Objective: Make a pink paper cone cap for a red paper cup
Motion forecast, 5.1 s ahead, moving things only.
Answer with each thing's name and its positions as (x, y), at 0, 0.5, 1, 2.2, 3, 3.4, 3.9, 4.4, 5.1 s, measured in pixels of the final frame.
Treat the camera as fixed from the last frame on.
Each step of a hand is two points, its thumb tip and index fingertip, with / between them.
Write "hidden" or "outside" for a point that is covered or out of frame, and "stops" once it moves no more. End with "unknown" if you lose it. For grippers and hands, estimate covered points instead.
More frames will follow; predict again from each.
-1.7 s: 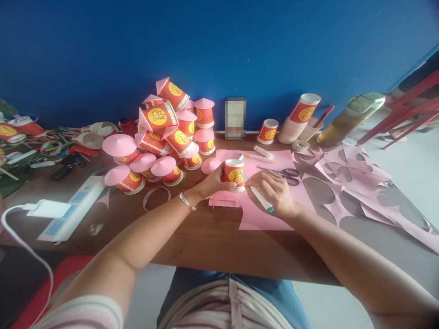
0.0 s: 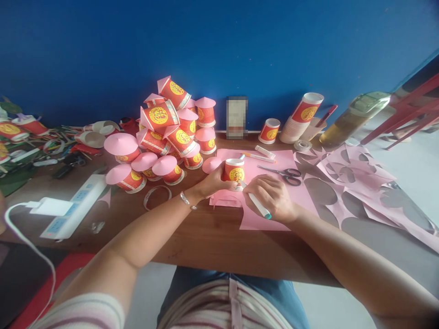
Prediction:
white marker with green end: (258, 203) (256, 202) (257, 202) (250, 202) (251, 202) (262, 198) (255, 179) (252, 179) (253, 139)
left hand: (242, 186)/(240, 171) (242, 186)/(239, 168) (241, 187)/(240, 168) (242, 188)/(239, 167) (243, 188)/(240, 168) (243, 188)/(242, 169) (238, 182)/(240, 164) (237, 178)/(235, 162) unknown
right hand: (249, 190)/(244, 196) (246, 190)/(242, 194) (246, 190)/(243, 195) (243, 193)/(237, 195) (245, 191)/(237, 192) (252, 185)/(244, 184) (252, 178)/(245, 172) (245, 185)/(242, 173) (253, 146)/(247, 142)

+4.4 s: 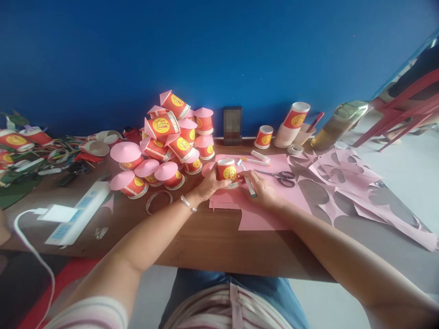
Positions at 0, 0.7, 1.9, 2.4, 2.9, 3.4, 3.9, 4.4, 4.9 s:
white marker with green end: (248, 182) (249, 144) (253, 156) (249, 180) (252, 185) (255, 185) stops
right hand: (242, 187)/(239, 176) (249, 151)/(243, 148) (250, 159)/(244, 154) (245, 183)/(239, 179) (251, 184)/(241, 185) (250, 184)/(245, 185) (248, 185)/(245, 183) (249, 183)/(248, 186) (248, 182)/(243, 178)

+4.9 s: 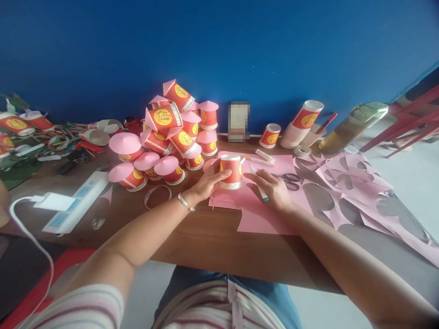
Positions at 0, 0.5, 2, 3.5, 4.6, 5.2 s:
white marker with green end: (259, 185) (262, 190) (262, 207) (257, 207) stops
left hand: (231, 170)/(238, 163) (229, 172)/(233, 165) (231, 174)/(237, 170) stops
right hand: (251, 183)/(246, 178) (255, 184)/(251, 182) (247, 196)/(242, 197) (245, 197)/(242, 196) (245, 194)/(243, 193) (245, 197)/(242, 197)

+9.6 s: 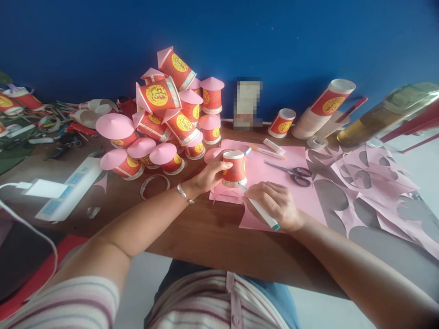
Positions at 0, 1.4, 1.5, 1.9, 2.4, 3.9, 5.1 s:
left hand: (233, 163)/(241, 157) (240, 166)/(243, 154) stops

